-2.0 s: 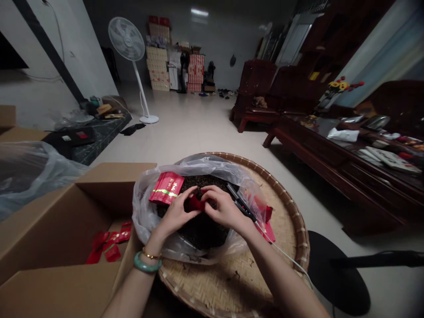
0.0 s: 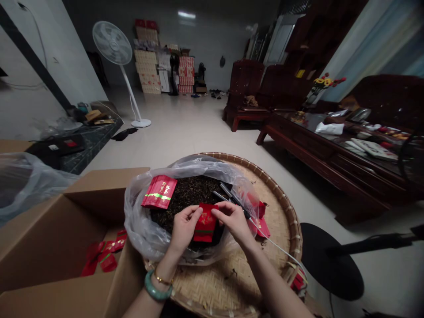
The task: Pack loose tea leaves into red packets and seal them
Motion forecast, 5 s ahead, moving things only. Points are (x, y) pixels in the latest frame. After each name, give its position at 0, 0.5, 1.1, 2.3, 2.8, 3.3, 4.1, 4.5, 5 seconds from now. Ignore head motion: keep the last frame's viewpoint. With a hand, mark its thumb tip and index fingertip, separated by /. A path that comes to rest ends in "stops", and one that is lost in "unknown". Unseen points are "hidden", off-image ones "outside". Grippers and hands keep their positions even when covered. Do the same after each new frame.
red tea packet with green stripe: (205, 223) (206, 225) (204, 233) (204, 224) (203, 221) (209, 228) (211, 226) (211, 227) (209, 222)
black corded heat-sealing iron: (235, 201) (235, 201) (235, 201) (233, 199) (238, 204) (232, 205) (229, 211) (228, 211) (232, 205)
left hand: (203, 209)/(205, 209) (205, 213)/(206, 210) (208, 215)/(210, 213) (215, 215)/(214, 212) (213, 214)/(212, 211) (221, 224)/(217, 219) (223, 223)/(221, 215) (223, 222)/(218, 218) (219, 219)/(216, 216)
right hand: (211, 210)/(213, 209) (211, 213)/(214, 214) (212, 218)/(215, 220) (222, 200)/(223, 190) (231, 206)/(229, 192) (220, 212)/(221, 196) (220, 223)/(218, 212) (219, 220)/(218, 215) (225, 205)/(221, 202)

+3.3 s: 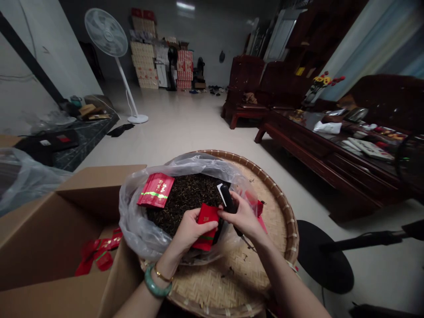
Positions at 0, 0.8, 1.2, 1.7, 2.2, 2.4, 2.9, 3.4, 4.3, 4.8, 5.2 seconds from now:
red tea packet with green stripe: (206, 227) (208, 226) (208, 226) (206, 221) (207, 227) (206, 227) (204, 220) (207, 224) (207, 225) (196, 199) (91, 280)
black corded heat-sealing iron: (230, 205) (226, 211) (226, 211) (230, 205) (225, 209) (225, 209) (237, 199) (238, 206) stops
left hand: (219, 224)/(215, 219) (221, 223)/(219, 215) (220, 222)/(216, 218) (217, 219)/(214, 215) (218, 222)/(215, 218) (218, 222)/(214, 219) (214, 216)/(210, 210) (213, 212)/(211, 210) (202, 206)/(200, 209) (191, 211)/(190, 203) (163, 196)/(161, 185)
right hand: (217, 212)/(219, 196) (217, 223)/(215, 212) (217, 220)/(216, 215) (223, 204)/(218, 201) (216, 212)/(215, 211) (216, 211)/(217, 212) (227, 199)/(228, 198) (209, 207)/(212, 213) (206, 215)/(207, 216) (195, 212)/(196, 198) (211, 208)/(207, 205)

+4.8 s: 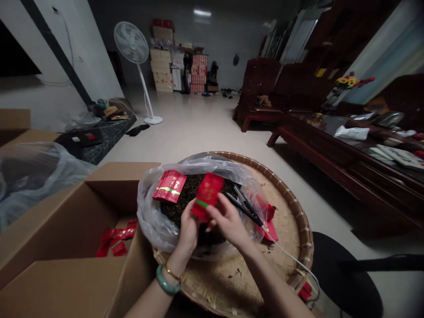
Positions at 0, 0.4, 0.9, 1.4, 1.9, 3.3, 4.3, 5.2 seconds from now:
red tea packet with green stripe: (207, 197) (114, 259) hidden hidden hidden hidden hidden hidden
red tea packet with green stripe: hidden (170, 181) (175, 184) (210, 217) (207, 213) (200, 203) (204, 204) (198, 203)
left hand: (203, 207)/(202, 199) (177, 191)/(175, 181) (177, 189)/(174, 187) (210, 217)/(209, 214) (205, 216)/(206, 215) (200, 205)/(199, 192) (203, 210)/(205, 198) (202, 206)/(195, 192)
right hand: (208, 207)/(208, 194) (222, 206)/(218, 202) (225, 206)/(221, 200) (222, 209)/(217, 198) (215, 214)/(209, 213) (215, 210)/(210, 203) (207, 200)/(209, 204) (208, 225)/(208, 206)

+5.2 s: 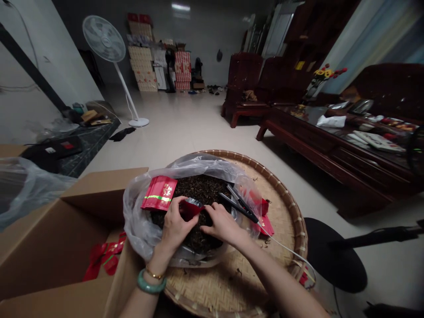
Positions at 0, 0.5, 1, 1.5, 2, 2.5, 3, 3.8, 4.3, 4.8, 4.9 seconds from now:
left hand: (195, 211)/(186, 197) (191, 208)/(191, 196) (183, 201)/(186, 195) (185, 200)/(189, 199) (195, 196)/(197, 198) (198, 200)/(200, 200) (196, 200)/(197, 201) (196, 204)/(195, 204) (194, 206)/(192, 207) stops
right hand: (203, 231)/(202, 210) (205, 226)/(201, 214) (214, 201)/(212, 195) (213, 201)/(215, 190) (217, 188)/(218, 176) (206, 197)/(200, 182) (207, 199)/(195, 192) (202, 197)/(195, 195) (201, 199)/(192, 194) (200, 205)/(194, 201) (199, 202)/(195, 200)

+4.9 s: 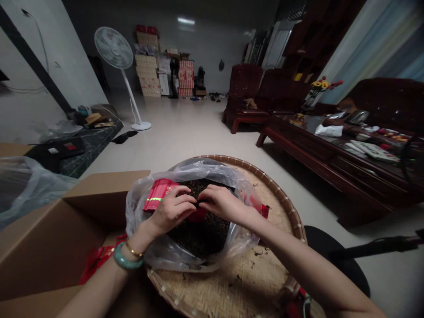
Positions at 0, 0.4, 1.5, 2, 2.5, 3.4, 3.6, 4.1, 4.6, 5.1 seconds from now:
red tea packet with green stripe: (197, 213) (196, 214) (196, 212) (195, 212) (195, 202) (198, 209) (195, 211) (201, 216) (203, 216) (206, 219)
left hand: (194, 208)/(196, 210) (194, 208)/(195, 210) (193, 206)/(194, 206) (194, 205)/(193, 207) (202, 214)/(201, 200) (209, 217)/(208, 212) (204, 216)/(207, 209) (210, 221)/(211, 211) (202, 200)/(203, 201) (209, 205)/(207, 204)
right hand: (201, 205)/(197, 203) (199, 216)/(200, 212) (200, 207)/(194, 197) (200, 211)/(199, 205) (204, 200)/(202, 204) (206, 210)/(205, 211) (207, 216)/(203, 212) (204, 214)/(203, 214) (209, 203)/(211, 204) (208, 205)/(211, 205)

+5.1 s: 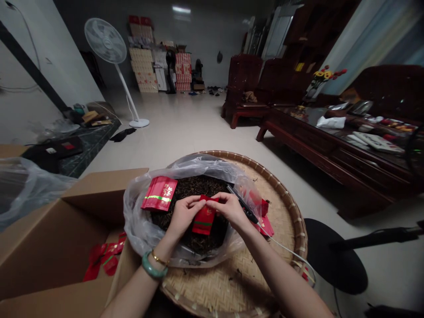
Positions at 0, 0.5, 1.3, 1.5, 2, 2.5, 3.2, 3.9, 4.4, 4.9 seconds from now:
red tea packet with green stripe: (204, 216) (207, 214) (208, 221) (207, 225) (208, 223) (205, 218) (206, 218) (207, 212) (206, 215) (205, 211)
black corded heat-sealing iron: (244, 206) (244, 206) (244, 206) (244, 206) (244, 206) (236, 201) (223, 200) (229, 193) (226, 199) (237, 194)
left hand: (206, 202)/(205, 200) (206, 204)/(205, 201) (212, 206)/(211, 208) (212, 208)/(209, 212) (218, 215)/(215, 212) (215, 207)/(214, 206) (219, 211)/(217, 209) (217, 218)/(216, 214) (218, 217)/(217, 213) (216, 215)/(214, 210)
right hand: (206, 202)/(209, 202) (210, 203)/(214, 205) (210, 207)/(212, 205) (211, 206)/(214, 208) (210, 207)/(213, 208) (231, 205)/(234, 191) (218, 209)/(213, 197) (221, 192)/(217, 193) (217, 202)/(214, 196) (227, 195)/(227, 188)

